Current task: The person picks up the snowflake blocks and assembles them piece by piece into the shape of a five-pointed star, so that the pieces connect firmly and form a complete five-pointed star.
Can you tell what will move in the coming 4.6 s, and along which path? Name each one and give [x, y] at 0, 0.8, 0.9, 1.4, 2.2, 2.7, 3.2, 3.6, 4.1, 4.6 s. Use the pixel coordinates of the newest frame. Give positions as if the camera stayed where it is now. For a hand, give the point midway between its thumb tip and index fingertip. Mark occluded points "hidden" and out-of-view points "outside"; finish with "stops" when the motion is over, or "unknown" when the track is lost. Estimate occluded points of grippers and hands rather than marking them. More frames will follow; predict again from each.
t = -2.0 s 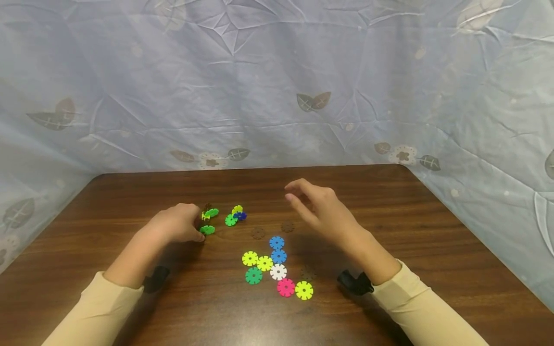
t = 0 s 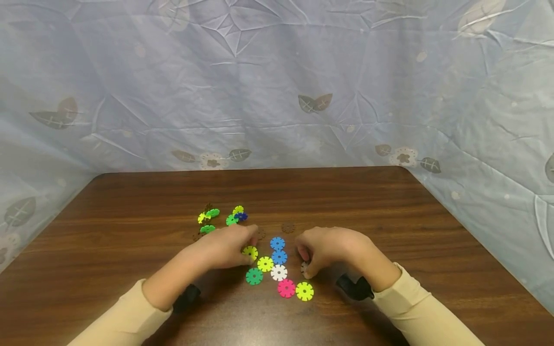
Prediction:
neon yellow snowflake block: [250, 254] [268, 221] [268, 220] [268, 215] [266, 213] [266, 212] [269, 212] stops
brown snowflake block: [306, 268] [284, 218] [283, 216] [278, 213] [275, 211] [273, 209] [278, 204] stops
left hand: [253, 255] [271, 216] [271, 213] [269, 210] [267, 208] [266, 207] [267, 211] stops
right hand: [308, 266] [286, 221] [284, 218] [283, 215] [278, 214] [276, 213] [284, 205] [279, 238] stops

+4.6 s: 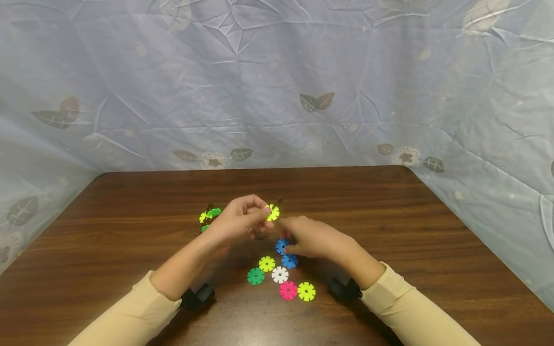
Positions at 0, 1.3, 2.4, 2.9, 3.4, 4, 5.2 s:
neon yellow snowflake block: [273, 212] [272, 206] [273, 208] [272, 205] [266, 210] [262, 212] [231, 236]
blue snowflake block: [282, 246] [287, 203] [281, 204] [283, 201] [278, 206] [273, 211] [239, 233]
left hand: [268, 212] [267, 207] [268, 209] [264, 199] [268, 211] [267, 214] [230, 240]
right hand: [279, 242] [290, 203] [284, 209] [286, 206] [280, 211] [276, 215] [288, 207]

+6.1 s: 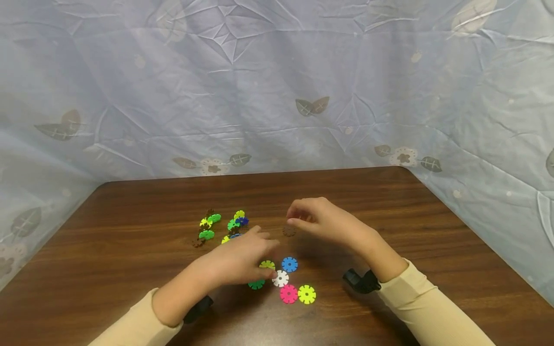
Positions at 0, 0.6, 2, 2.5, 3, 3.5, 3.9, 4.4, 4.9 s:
white snowflake block: [280, 279] [281, 279] [270, 219] [267, 212] [267, 212] [268, 212] [266, 213] [258, 205] [254, 200]
blue snowflake block: [290, 264] [289, 264] [285, 218] [281, 212] [278, 209] [276, 209] [273, 209] [267, 197] [259, 190]
left hand: [274, 264] [276, 280] [267, 222] [266, 216] [267, 215] [267, 214] [267, 216] [259, 205] [253, 200]
right hand: [288, 223] [291, 252] [287, 219] [285, 212] [283, 211] [281, 213] [278, 211] [279, 210] [263, 258]

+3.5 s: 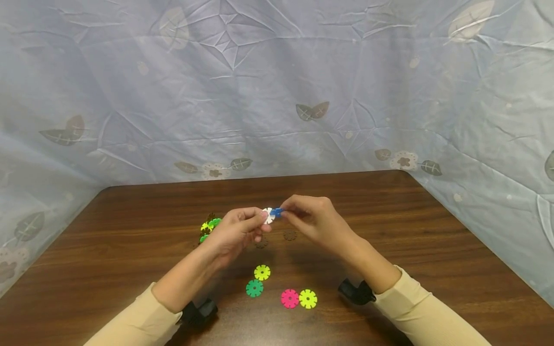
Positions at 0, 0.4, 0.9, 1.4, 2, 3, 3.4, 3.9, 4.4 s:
white snowflake block: [268, 215] [267, 216] [259, 208] [254, 204] [255, 207] [260, 210] stops
blue snowflake block: [276, 212] [274, 212] [267, 201] [260, 194] [262, 197] [264, 199] stops
neon yellow snowflake block: [262, 273] [262, 273] [262, 273] [262, 273] [256, 271] [273, 207] [270, 205] [265, 207] [264, 207]
left hand: [267, 217] [267, 219] [259, 208] [254, 203] [254, 206] [258, 211] stops
right hand: [281, 216] [279, 214] [280, 213] [263, 261] [261, 274] [281, 207] [280, 205] [276, 209] [272, 210]

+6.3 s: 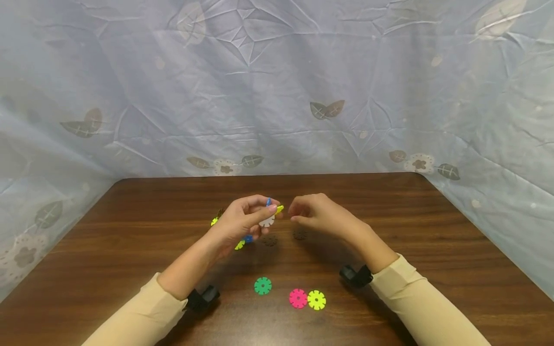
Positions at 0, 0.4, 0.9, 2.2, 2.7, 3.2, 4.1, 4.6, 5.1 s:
blue snowflake block: [268, 202] [269, 203] [270, 205] [269, 203] [268, 203] [269, 203] [269, 202] [268, 201] [255, 202]
neon yellow snowflake block: [280, 210] [279, 210] [281, 213] [280, 208] [279, 207] [280, 207] [279, 207] [280, 205] [265, 210]
brown snowflake block: [299, 234] [299, 234] [301, 231] [295, 204] [291, 200] [288, 201] [284, 200] [282, 198] [271, 205]
right hand: [290, 218] [294, 231] [297, 236] [296, 203] [293, 196] [290, 198] [287, 199] [286, 196] [271, 200]

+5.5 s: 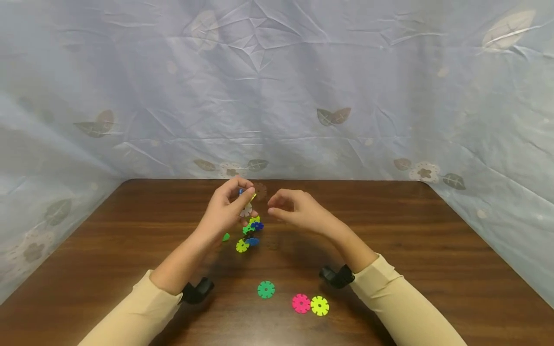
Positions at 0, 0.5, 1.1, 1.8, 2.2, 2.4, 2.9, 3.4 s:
neon yellow snowflake block: [241, 246] [241, 246] [241, 246] [244, 248] [255, 241] [264, 230] [277, 218] [280, 215]
brown snowflake block: [248, 236] [248, 236] [249, 238] [251, 239] [261, 233] [269, 221] [281, 208] [283, 200]
blue snowflake block: [252, 241] [252, 241] [252, 241] [254, 245] [265, 237] [274, 226] [286, 212] [286, 205]
white snowflake block: [246, 210] [244, 208] [244, 208] [245, 210] [244, 211] [247, 213] [257, 223] [261, 222]
blue snowflake block: [241, 192] [239, 191] [240, 192] [241, 193] [240, 194] [242, 195] [253, 204] [255, 204]
neon yellow snowflake block: [253, 197] [251, 196] [252, 196] [253, 199] [252, 199] [254, 201] [265, 211] [267, 211]
brown snowflake block: [260, 191] [258, 189] [259, 190] [260, 192] [259, 192] [260, 195] [271, 203] [272, 202]
left hand: [254, 190] [251, 189] [252, 190] [253, 191] [253, 192] [255, 193] [266, 204] [268, 204]
right hand: [268, 209] [246, 238] [243, 242] [251, 246] [262, 237] [272, 227] [283, 213] [282, 201]

